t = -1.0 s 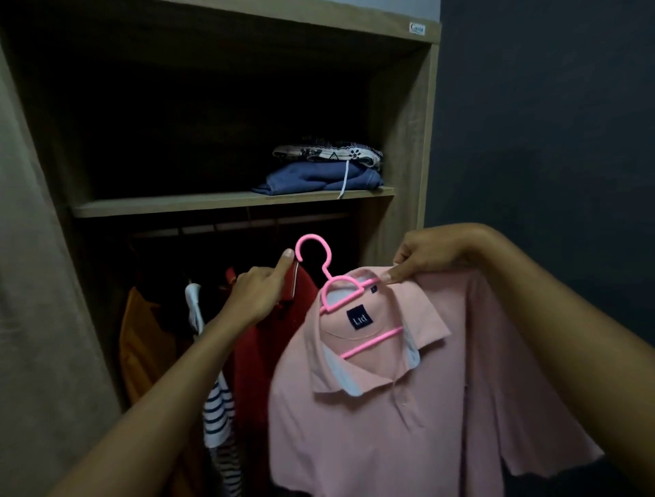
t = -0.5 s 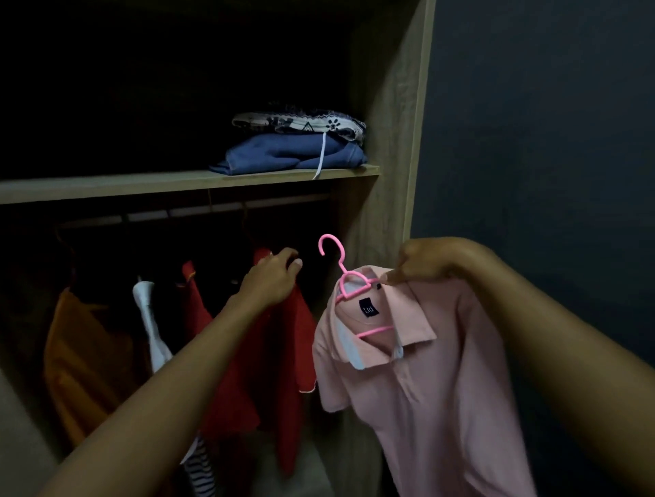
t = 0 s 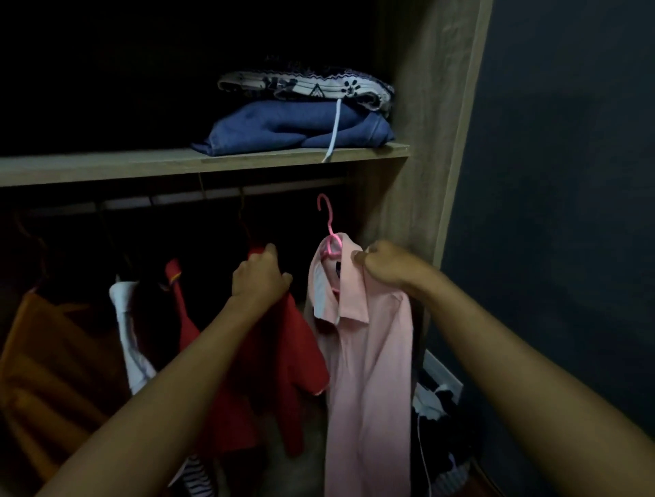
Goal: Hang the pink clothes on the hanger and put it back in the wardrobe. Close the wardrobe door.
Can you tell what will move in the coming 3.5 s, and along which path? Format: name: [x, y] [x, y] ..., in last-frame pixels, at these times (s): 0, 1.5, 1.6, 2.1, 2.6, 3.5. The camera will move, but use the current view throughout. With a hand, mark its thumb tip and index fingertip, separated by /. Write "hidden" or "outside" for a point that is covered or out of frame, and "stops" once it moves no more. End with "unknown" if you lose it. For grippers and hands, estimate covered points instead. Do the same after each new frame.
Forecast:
pink polo shirt on pink hanger: [366, 354] [309, 325] [309, 325] [309, 325] [309, 325] hidden
wooden sliding wardrobe door: outside outside outside outside outside [247, 359]
left hand: [287, 274]/[271, 255] [11, 358]/outside outside outside outside [323, 336]/[313, 305]
right hand: [355, 250]/[360, 266] [112, 386]/[125, 390] [71, 440]/[95, 446] outside outside [352, 439]/[357, 457]

